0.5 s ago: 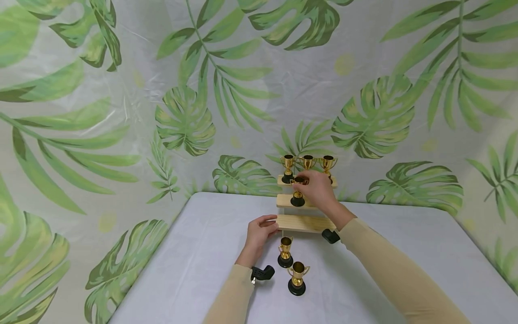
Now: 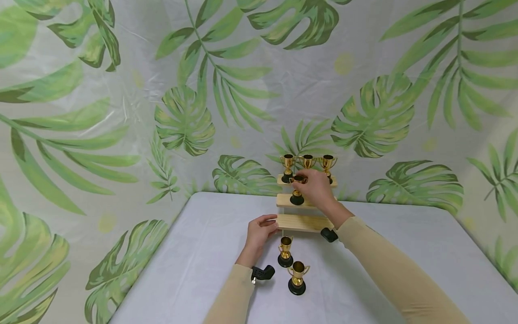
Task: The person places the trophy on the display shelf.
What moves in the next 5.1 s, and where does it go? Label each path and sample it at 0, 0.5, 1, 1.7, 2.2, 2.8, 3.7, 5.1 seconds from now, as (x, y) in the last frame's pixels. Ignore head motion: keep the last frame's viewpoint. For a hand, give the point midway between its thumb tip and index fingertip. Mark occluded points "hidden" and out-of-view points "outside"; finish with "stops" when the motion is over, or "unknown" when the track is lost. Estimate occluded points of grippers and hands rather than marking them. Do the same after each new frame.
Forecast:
right hand: (296, 178) (296, 178) (297, 177) (301, 174) (302, 178) (304, 185) (308, 197) (310, 222)

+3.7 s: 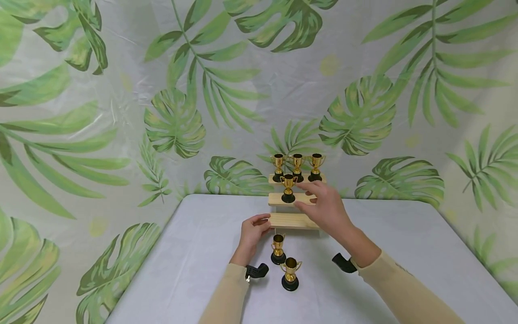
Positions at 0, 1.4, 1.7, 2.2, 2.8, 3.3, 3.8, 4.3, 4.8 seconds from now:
right hand: (298, 195) (300, 219) (299, 226) (293, 239) (288, 248) (287, 255) (287, 262) stops

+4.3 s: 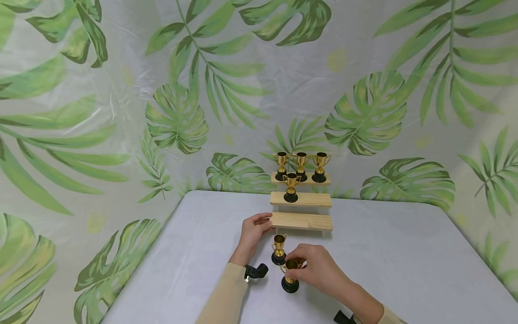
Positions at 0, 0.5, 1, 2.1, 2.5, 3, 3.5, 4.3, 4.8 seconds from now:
small gold trophy with black base: (291, 276) (291, 277) (291, 277) (291, 276) (291, 276) (294, 274) (298, 271) (304, 262) (309, 254)
right hand: (288, 267) (288, 267) (288, 267) (289, 265) (290, 266) (293, 262) (295, 258) (303, 251) (309, 243)

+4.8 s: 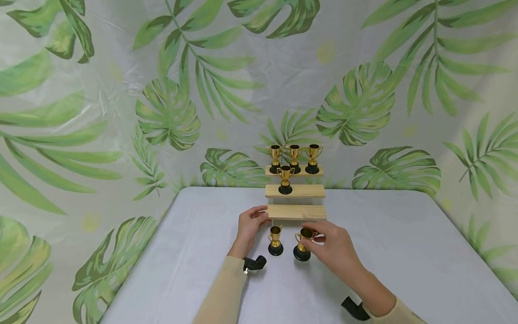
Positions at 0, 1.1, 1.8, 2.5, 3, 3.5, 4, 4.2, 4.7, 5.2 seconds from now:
small gold trophy with black base: (304, 244) (313, 227) (314, 219) (314, 210) (313, 205) (314, 200) (313, 196) (313, 194) (311, 189) (310, 184)
right hand: (304, 233) (314, 217) (315, 209) (315, 202) (316, 197) (316, 192) (315, 188) (314, 185) (313, 180) (311, 175)

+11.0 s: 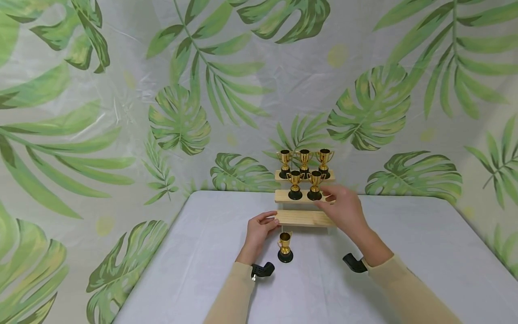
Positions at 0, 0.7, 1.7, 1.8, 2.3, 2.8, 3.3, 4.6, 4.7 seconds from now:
right hand: (318, 194) (315, 209) (297, 225) (294, 229) (285, 236) (284, 237) stops

